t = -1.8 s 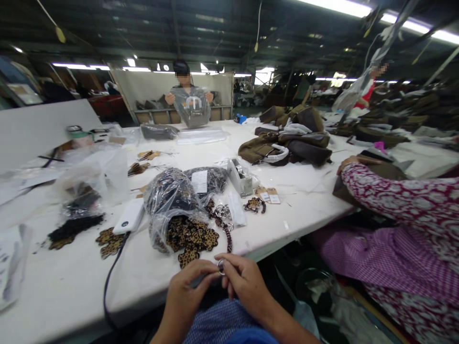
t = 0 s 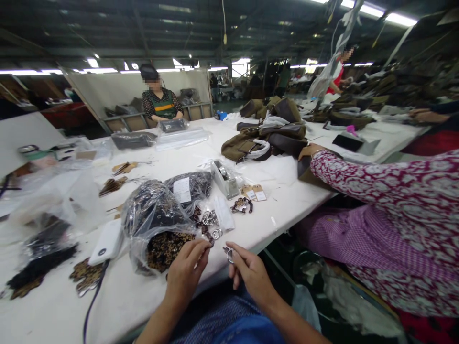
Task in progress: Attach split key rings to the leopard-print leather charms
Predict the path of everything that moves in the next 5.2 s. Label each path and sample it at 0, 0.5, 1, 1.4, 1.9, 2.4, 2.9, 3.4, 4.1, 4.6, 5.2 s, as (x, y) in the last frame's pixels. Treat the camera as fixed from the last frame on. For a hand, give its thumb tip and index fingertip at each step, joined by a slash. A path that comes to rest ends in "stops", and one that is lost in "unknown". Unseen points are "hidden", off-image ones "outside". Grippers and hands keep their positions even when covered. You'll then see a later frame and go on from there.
silver split key ring: (230, 256) (222, 252) (217, 253) (238, 220) (242, 225) (245, 229) stops
dark braided leather strap: (207, 234) (215, 254) (211, 245) (219, 228) (264, 212) stops
silver split key ring: hidden hidden hidden hidden hidden hidden hidden (222, 229) (213, 250) (210, 243) (212, 242)
leopard-print leather charm: hidden hidden hidden hidden hidden hidden (200, 253) (200, 253) (203, 244) (206, 241) (207, 241)
left hand: (207, 252)/(212, 247) (216, 263)/(224, 261) (218, 261)/(219, 254) (204, 249)/(207, 243) (201, 250)/(205, 245) (203, 252)/(208, 246) (197, 229)/(203, 224) (199, 219)/(203, 215) (204, 244)/(206, 242) (209, 257)/(209, 250) (200, 249)/(204, 247)
right hand: (233, 252)/(226, 243) (225, 249)/(217, 242) (221, 255)/(214, 245) (238, 218)/(232, 216) (251, 215)/(247, 210) (231, 199)/(229, 196) (230, 198)/(228, 196) (224, 228)/(224, 229) (215, 248)/(217, 250) (213, 240)/(212, 240) (213, 239)/(213, 240)

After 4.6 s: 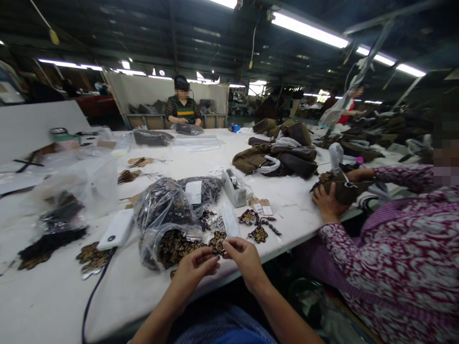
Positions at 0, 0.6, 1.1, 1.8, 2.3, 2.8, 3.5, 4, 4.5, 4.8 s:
silver split key ring: (220, 246) (222, 245) (217, 242) (219, 244) (215, 256) (217, 251) (214, 257) (217, 255) (217, 260) (219, 260)
leopard-print leather charm: (217, 243) (218, 243) (215, 239) (215, 259) (209, 273) (213, 270) (206, 277) (208, 275) (214, 280) (213, 281)
left hand: (219, 258)/(217, 253) (211, 250)/(212, 249) unknown
right hand: (224, 243)/(221, 244) (224, 242)/(223, 244) (220, 239)/(218, 243) (224, 241)/(223, 243) (217, 251)/(215, 254) (219, 247)/(218, 252) (216, 252)/(213, 255) (220, 251)/(220, 250) (219, 256)/(213, 252) (221, 256)/(214, 253)

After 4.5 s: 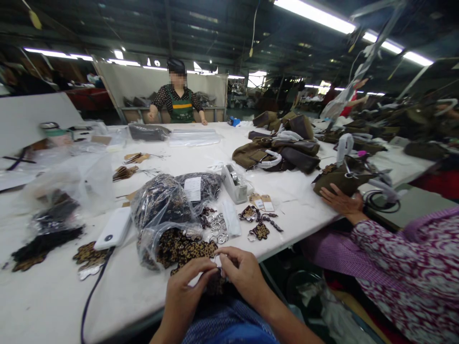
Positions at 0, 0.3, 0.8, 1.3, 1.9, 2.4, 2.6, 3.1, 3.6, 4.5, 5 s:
silver split key ring: (218, 261) (221, 261) (224, 248) (235, 230) (235, 240) (236, 249) (239, 255) (231, 254) (220, 249) (256, 206) hidden
leopard-print leather charm: (215, 282) (214, 283) hidden hidden hidden hidden hidden hidden hidden (250, 210) (251, 216)
dark braided leather strap: hidden hidden (208, 215) (208, 214) (208, 212) (203, 270) (210, 269) (206, 273) (209, 270) (243, 227) hidden
left hand: (213, 270)/(216, 270) (214, 266)/(216, 269) (222, 251)/(219, 252) (219, 215)/(222, 214) (196, 212)/(193, 208) (185, 263)/(201, 254) (215, 272)/(217, 268) (210, 248)/(213, 248) (216, 252)/(217, 251) (208, 240)/(209, 236) (204, 238)/(207, 235)
right hand: (221, 257)/(214, 252) (222, 257)/(215, 253) (228, 249)/(220, 240) (238, 228)/(230, 222) (239, 235)/(230, 231) (241, 247)/(232, 240) (242, 251)/(233, 244) (235, 250)/(225, 243) (224, 244)/(214, 240) (260, 207)/(253, 199) (220, 231)/(218, 231)

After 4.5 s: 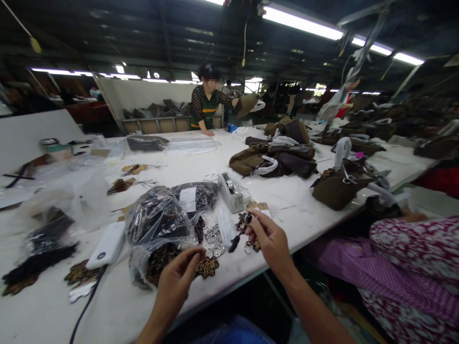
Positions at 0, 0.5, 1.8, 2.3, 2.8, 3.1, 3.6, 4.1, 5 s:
silver split key ring: (217, 251) (215, 249) (211, 293) (214, 301) (213, 298) (220, 275) (219, 272) (212, 273) (218, 270)
leopard-print leather charm: (208, 266) (208, 266) (210, 274) (211, 281) (209, 279) (207, 284) (213, 287) (198, 286) (198, 290)
left hand: (200, 257)/(202, 251) (198, 253)/(201, 249) (212, 264)/(214, 260) (214, 273)/(215, 266) (206, 268)/(212, 267) (202, 271)/(204, 270) (209, 276)/(210, 272) (207, 276)/(210, 273) (210, 281)/(209, 280)
right hand: (252, 220)/(246, 211) (215, 244)/(213, 243) (215, 284)/(212, 291) (217, 293)/(213, 299) (217, 292)/(213, 296) (222, 269)/(223, 272) (222, 266)/(222, 270) (218, 271)/(215, 271) (221, 261)/(219, 260)

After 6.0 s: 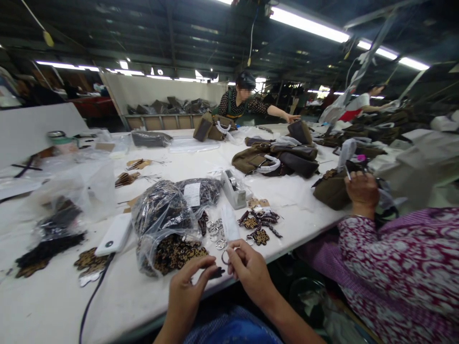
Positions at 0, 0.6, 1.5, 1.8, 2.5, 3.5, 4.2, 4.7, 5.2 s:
silver split key ring: (226, 257) (224, 277) (235, 254) (237, 256) (238, 259) (237, 255) (240, 256) (233, 238) (223, 247)
leopard-print leather charm: (215, 272) (217, 296) hidden hidden hidden hidden hidden hidden hidden
dark braided leather strap: (202, 224) (202, 224) (207, 224) (208, 224) (207, 222) (213, 228) (208, 223) (205, 231) (214, 269)
left hand: (215, 268)/(215, 265) (220, 277)/(220, 279) (204, 219)/(210, 222) (204, 225)/(211, 228) (207, 217)/(209, 218) (211, 215)/(210, 215) (208, 241)/(212, 245) (208, 223)/(207, 219) (220, 249)/(220, 248)
right hand: (229, 250)/(227, 255) (223, 264)/(226, 275) (238, 246)/(231, 245) (240, 249)/(233, 248) (240, 252)/(233, 249) (240, 249)/(233, 247) (243, 247)/(236, 245) (233, 233)/(229, 234) (226, 238)/(224, 243)

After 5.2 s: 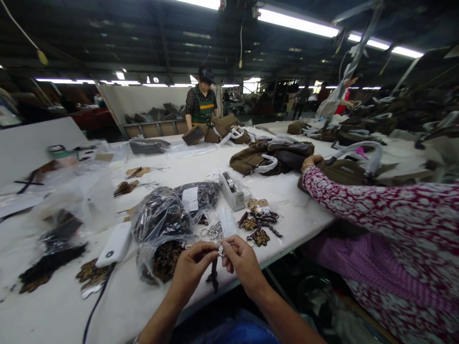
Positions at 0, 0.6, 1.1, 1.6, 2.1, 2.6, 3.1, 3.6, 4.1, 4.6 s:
silver split key ring: (221, 250) (226, 252) (251, 211) hidden hidden hidden hidden hidden hidden hidden
dark braided leather strap: (214, 273) (225, 264) (250, 240) (270, 221) stops
silver split key ring: hidden hidden (219, 246) (219, 246) (219, 243) (222, 249) (216, 256) (218, 253) (223, 248) (220, 249)
leopard-print leather charm: hidden hidden (198, 261) (198, 261) (198, 261) (204, 254) (210, 260) (208, 256) (208, 260) (218, 263)
left hand: (218, 253)/(218, 251) (225, 260)/(225, 252) (189, 249)/(192, 244) (207, 224)/(210, 223) (208, 239)/(210, 237) (208, 248)/(209, 249) (214, 254)/(216, 253) (203, 251)/(207, 247) (205, 252)/(207, 252) (213, 259)/(215, 262)
right hand: (223, 242)/(222, 247) (228, 256)/(223, 245) (255, 211)/(251, 205) (221, 249)/(218, 249) (224, 251)/(219, 254) (224, 245)/(220, 247) (216, 262)/(213, 259) (221, 256)/(219, 247) (228, 247)/(228, 244) (227, 247)/(228, 246)

